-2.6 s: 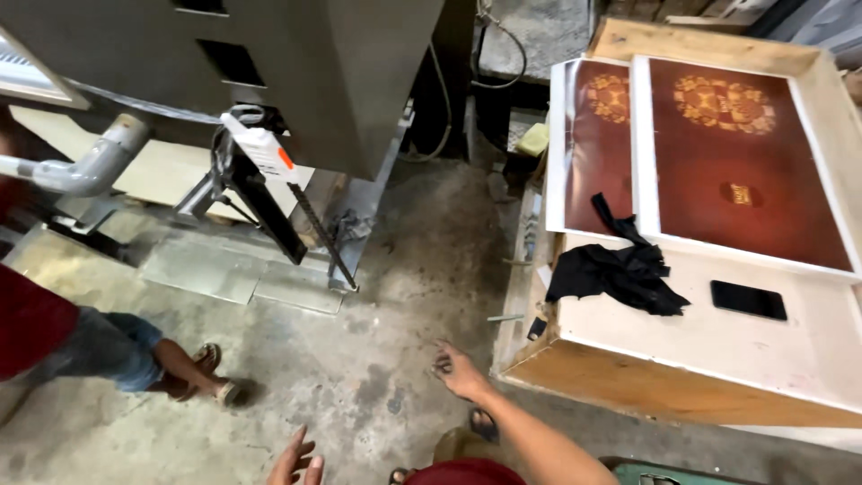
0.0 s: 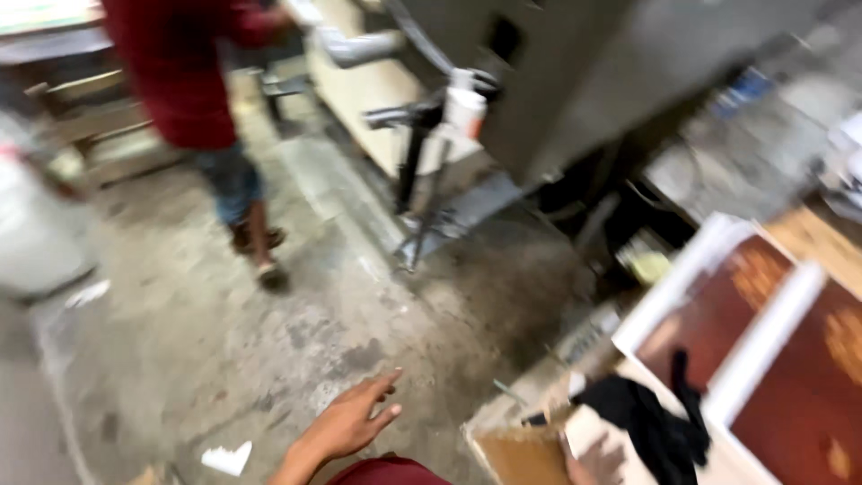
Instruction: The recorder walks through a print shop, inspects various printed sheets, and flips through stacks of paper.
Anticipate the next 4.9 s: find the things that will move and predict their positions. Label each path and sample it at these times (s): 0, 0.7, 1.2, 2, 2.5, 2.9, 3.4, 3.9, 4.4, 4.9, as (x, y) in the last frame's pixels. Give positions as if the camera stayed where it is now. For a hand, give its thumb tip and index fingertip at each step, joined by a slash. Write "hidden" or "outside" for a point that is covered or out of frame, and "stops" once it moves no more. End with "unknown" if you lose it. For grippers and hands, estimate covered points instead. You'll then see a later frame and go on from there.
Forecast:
left hand: (398, 413)/(401, 370) (390, 429)/(389, 395) (394, 426)/(390, 394) (388, 427)/(384, 397) (390, 426)/(386, 390) (393, 424)/(389, 390) (391, 426)/(389, 384) stops

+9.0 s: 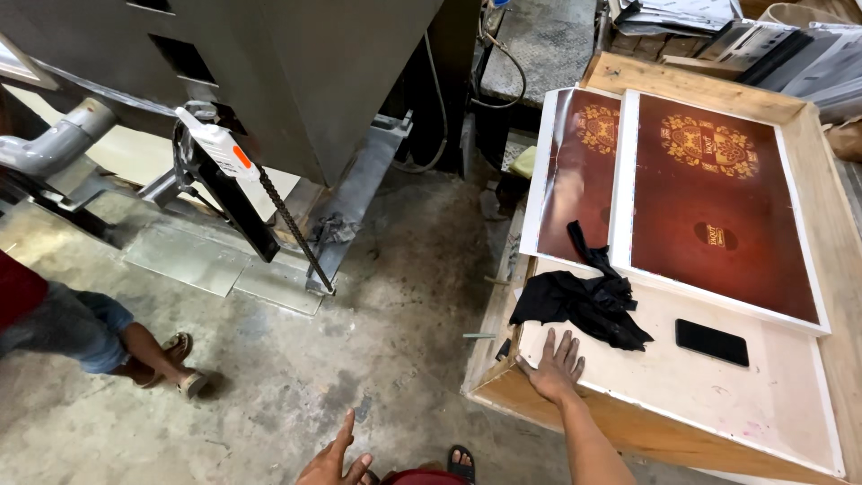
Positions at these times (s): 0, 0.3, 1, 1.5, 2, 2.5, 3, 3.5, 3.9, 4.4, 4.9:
left hand: (367, 455)/(348, 411) (365, 456)/(347, 412) (351, 475)/(335, 433) (364, 460)/(345, 429) (370, 462)/(355, 425) stops

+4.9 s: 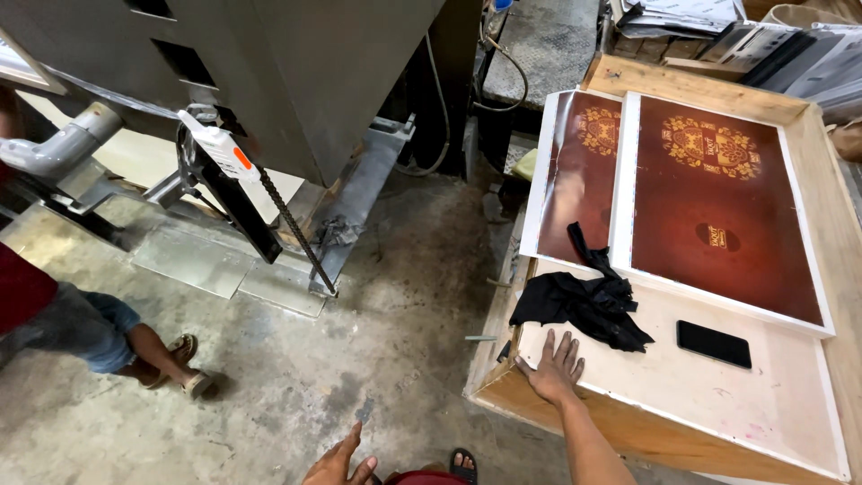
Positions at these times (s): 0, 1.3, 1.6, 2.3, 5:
left hand: (371, 458)/(356, 421) (327, 462)/(321, 455) (320, 461)/(313, 457) (365, 438)/(367, 431) unknown

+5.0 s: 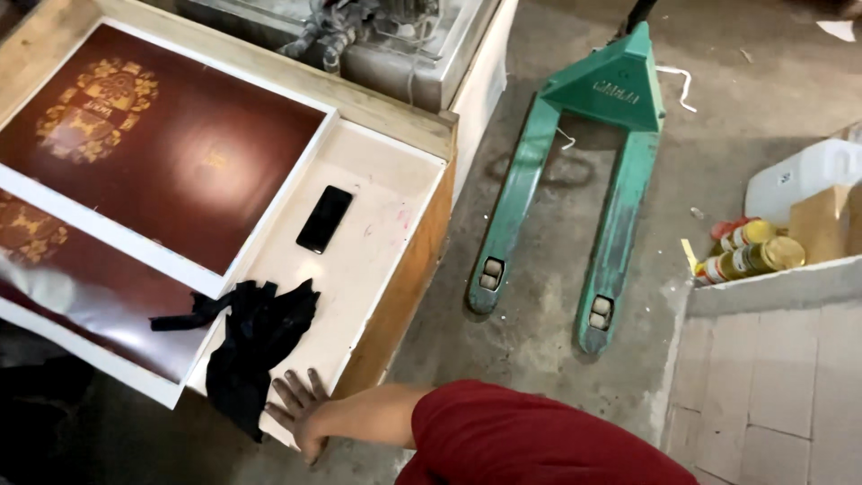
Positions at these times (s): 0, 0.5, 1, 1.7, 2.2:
right hand: (304, 459)/(269, 410) (310, 461)/(265, 406) (289, 462)/(243, 408) (293, 483)/(248, 422) outside/(245, 434)

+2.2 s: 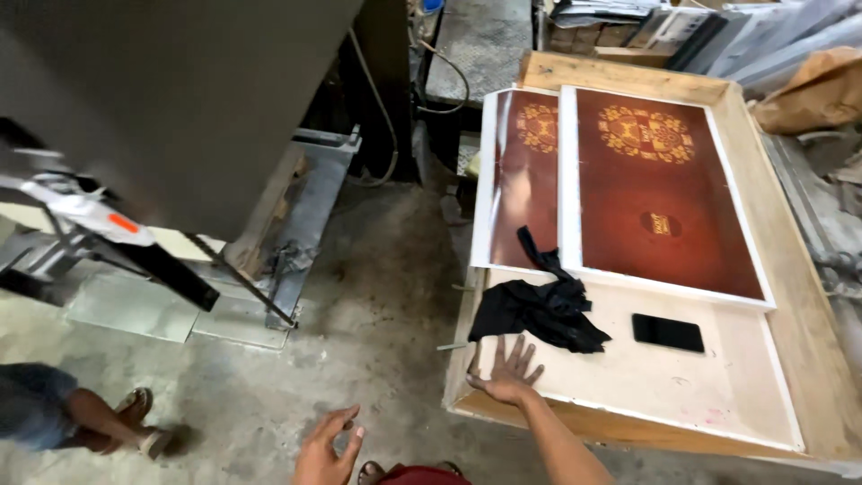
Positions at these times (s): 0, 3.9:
right hand: (466, 383)/(503, 336) (486, 332)/(502, 307)

